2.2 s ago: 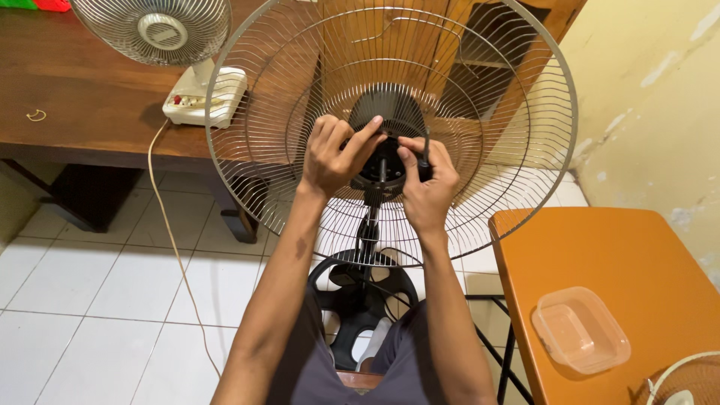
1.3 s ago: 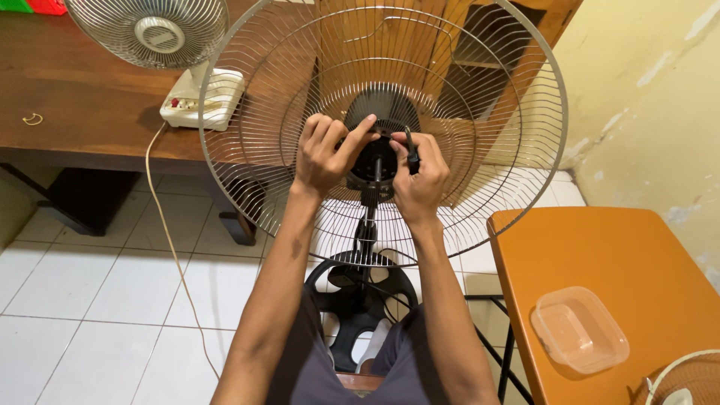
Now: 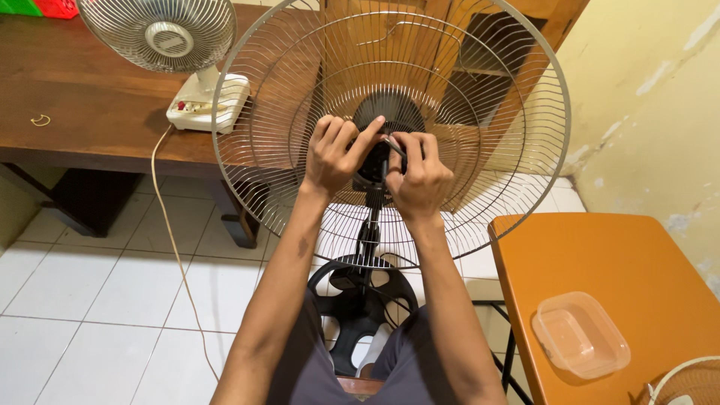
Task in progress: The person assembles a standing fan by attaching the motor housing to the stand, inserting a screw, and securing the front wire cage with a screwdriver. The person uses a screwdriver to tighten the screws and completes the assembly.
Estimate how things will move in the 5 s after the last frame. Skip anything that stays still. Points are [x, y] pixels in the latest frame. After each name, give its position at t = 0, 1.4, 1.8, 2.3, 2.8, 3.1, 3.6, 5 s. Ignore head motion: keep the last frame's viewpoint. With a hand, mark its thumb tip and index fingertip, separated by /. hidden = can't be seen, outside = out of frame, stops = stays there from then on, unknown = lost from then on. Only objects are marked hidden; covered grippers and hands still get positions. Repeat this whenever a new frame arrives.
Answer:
black-handled screwdriver: [405, 156] [399, 165] [394, 167] [402, 157] [399, 159] [402, 159] [399, 166] [400, 168]

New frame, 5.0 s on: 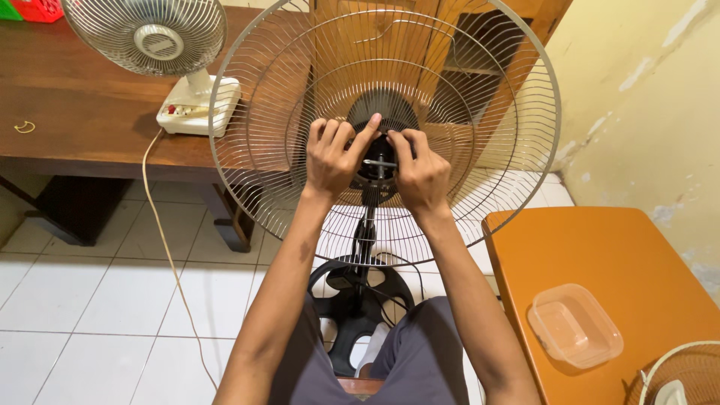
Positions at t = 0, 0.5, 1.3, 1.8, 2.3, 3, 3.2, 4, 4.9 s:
black-handled screwdriver: [395, 164] [400, 157] [409, 156] [411, 156] [411, 155] [402, 149] [401, 151] [392, 162] [395, 156]

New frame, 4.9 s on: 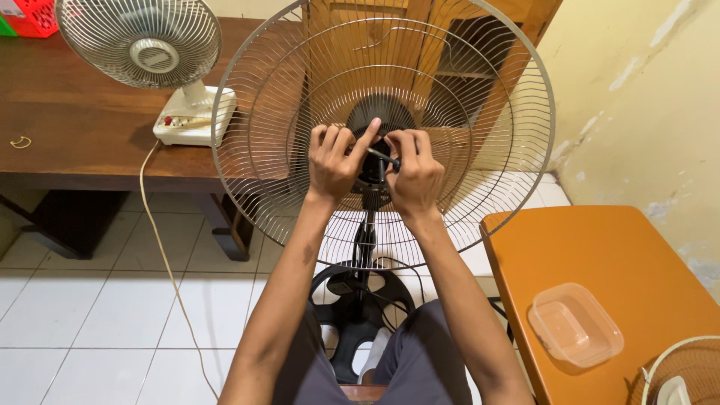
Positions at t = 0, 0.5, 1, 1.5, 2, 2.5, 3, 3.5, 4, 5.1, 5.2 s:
left hand: [372, 139]/[377, 119] [372, 139]/[378, 119] [374, 140]/[378, 121] [373, 142]/[377, 120] [373, 140]/[376, 119] [371, 147]/[378, 135] [372, 145]/[377, 136] [367, 143]/[377, 130] [368, 138]/[373, 120] stops

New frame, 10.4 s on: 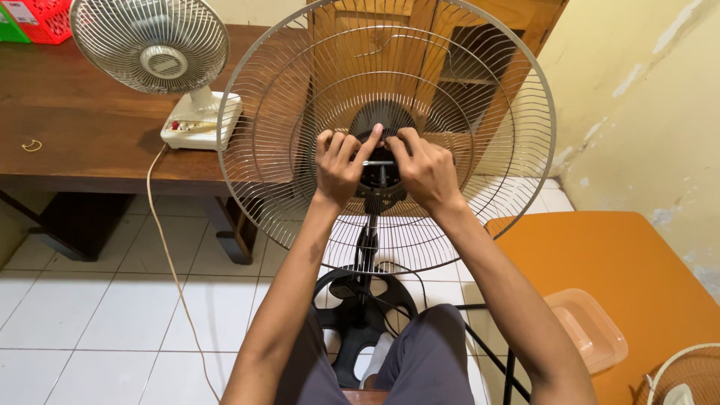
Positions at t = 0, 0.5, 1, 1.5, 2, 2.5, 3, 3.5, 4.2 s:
black-handled screwdriver: [394, 163] [421, 187] [411, 180] [407, 175] [395, 158] [395, 159] [394, 157] [401, 160] [395, 165]
right hand: [394, 148]/[394, 138] [411, 191]/[424, 174] [407, 184]/[412, 167] [405, 182]/[408, 164] [391, 175]/[397, 165] [398, 175]/[404, 163] [402, 179]/[404, 160] [399, 163]/[417, 178] [393, 189]/[404, 174]

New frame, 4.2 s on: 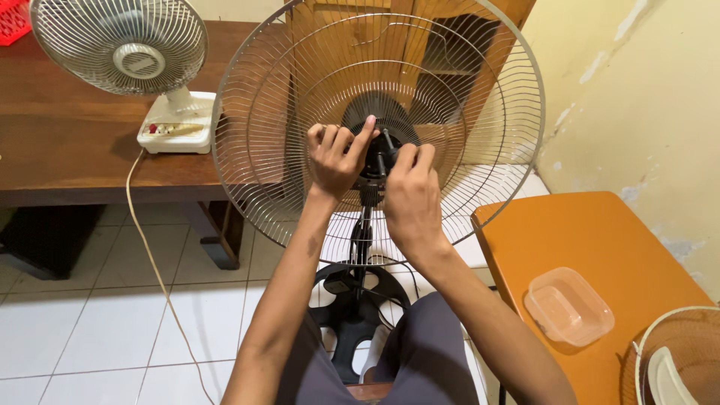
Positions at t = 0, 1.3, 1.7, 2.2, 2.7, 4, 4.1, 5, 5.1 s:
right hand: [393, 175]/[403, 160] [386, 167]/[402, 166] [395, 156]/[411, 150] [397, 163]/[412, 154] [397, 165]/[411, 151] [388, 164]/[407, 152] [381, 166]/[403, 155] [392, 161]/[411, 155] [391, 161]/[405, 158]

